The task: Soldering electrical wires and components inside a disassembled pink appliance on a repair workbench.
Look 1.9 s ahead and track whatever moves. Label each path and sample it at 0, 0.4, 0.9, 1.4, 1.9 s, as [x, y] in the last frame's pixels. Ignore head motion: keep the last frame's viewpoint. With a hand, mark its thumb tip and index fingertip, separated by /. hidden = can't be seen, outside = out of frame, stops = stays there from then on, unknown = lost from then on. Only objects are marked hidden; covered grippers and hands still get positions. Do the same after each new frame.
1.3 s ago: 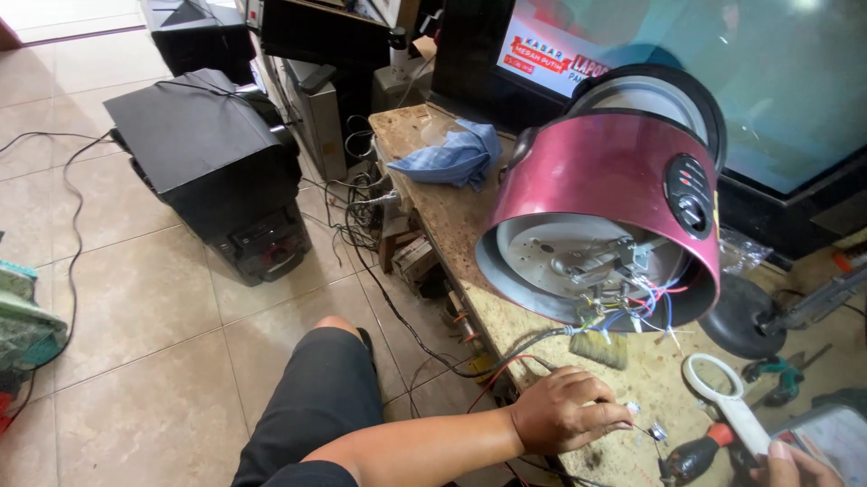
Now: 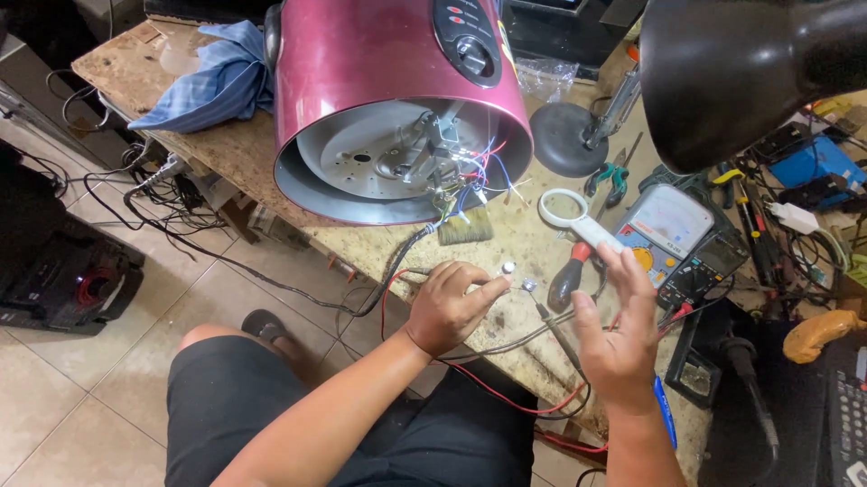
black multimeter probe: [553, 329] [553, 329] [553, 329] [551, 311] [550, 297]
right hand: [578, 300]/[617, 251] [543, 312]/[560, 259] [544, 330]/[546, 304] [554, 313]/[574, 280] [529, 295]/[541, 274]

